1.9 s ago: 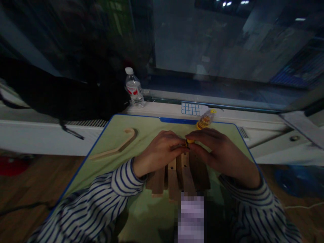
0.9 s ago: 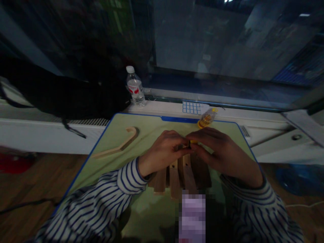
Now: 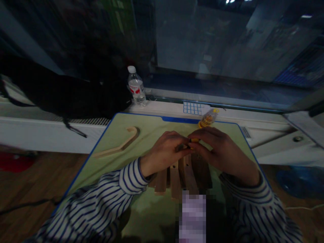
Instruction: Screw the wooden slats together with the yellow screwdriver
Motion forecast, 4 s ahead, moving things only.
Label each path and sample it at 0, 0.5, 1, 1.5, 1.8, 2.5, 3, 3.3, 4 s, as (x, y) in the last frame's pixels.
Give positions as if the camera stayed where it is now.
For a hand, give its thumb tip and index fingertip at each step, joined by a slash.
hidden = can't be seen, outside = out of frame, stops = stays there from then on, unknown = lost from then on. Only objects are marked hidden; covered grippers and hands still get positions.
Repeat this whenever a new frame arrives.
left hand: (192, 152)/(191, 145) (190, 151)/(190, 150) (191, 152)/(192, 149) (192, 152)/(189, 150) (190, 151)/(190, 151) (183, 153)/(195, 143) stops

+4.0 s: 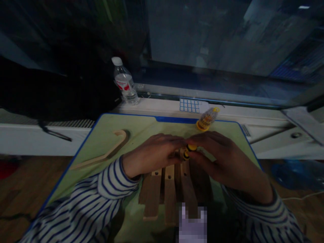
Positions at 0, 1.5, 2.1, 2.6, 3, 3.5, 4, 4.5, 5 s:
left hand: (182, 160)/(191, 148) (181, 168)/(180, 146) (184, 167)/(176, 148) (184, 167)/(176, 148) (184, 166)/(177, 149) (184, 166)/(177, 148) (184, 166)/(179, 146) (190, 157)/(186, 151) (189, 159)/(189, 155)
right hand: (193, 156)/(186, 146) (193, 158)/(181, 146) (192, 160)/(181, 148) (192, 156)/(189, 148) (189, 160)/(179, 145) (191, 155)/(188, 147) (187, 157)/(188, 149) (192, 155)/(183, 143) (191, 156)/(186, 147)

